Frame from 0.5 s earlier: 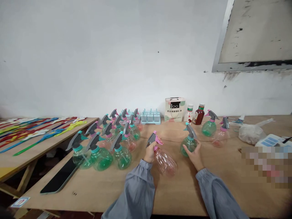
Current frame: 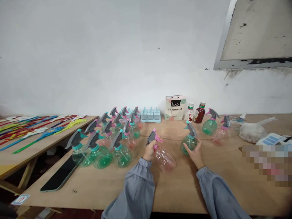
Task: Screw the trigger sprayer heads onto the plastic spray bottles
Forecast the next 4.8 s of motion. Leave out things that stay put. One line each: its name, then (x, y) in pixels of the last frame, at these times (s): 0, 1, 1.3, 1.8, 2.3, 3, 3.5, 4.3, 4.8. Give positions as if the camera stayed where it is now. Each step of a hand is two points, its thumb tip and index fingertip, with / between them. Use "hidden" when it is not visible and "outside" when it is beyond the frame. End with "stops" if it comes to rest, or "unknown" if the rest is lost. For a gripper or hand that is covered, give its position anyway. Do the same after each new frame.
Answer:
pink spray bottle: (163, 156) (156, 145) (154, 144) (149, 120) stops
green spray bottle with teal collar: (190, 142) (189, 141) (189, 141) (187, 143) (182, 144) (161, 152) (160, 154) (161, 157) (160, 160)
pink spray bottle: (221, 133) (221, 133) (221, 133) (221, 133) (221, 133) (221, 133) (222, 134) (182, 142) (182, 142)
left hand: (159, 141)/(160, 139) (160, 140)/(149, 127) (159, 145)/(152, 139) (153, 121)/(147, 117) (156, 121)/(150, 117) (164, 142)/(160, 132) (162, 142)/(160, 134) (158, 140)/(160, 138) (155, 141)/(158, 139)
right hand: (185, 143)/(194, 138) (183, 144)/(193, 138) (183, 144)/(192, 138) (182, 145)/(191, 139) (178, 148)/(186, 140) (203, 137)/(214, 134) (211, 135)/(229, 136) (175, 149)/(185, 140) (176, 149)/(185, 140)

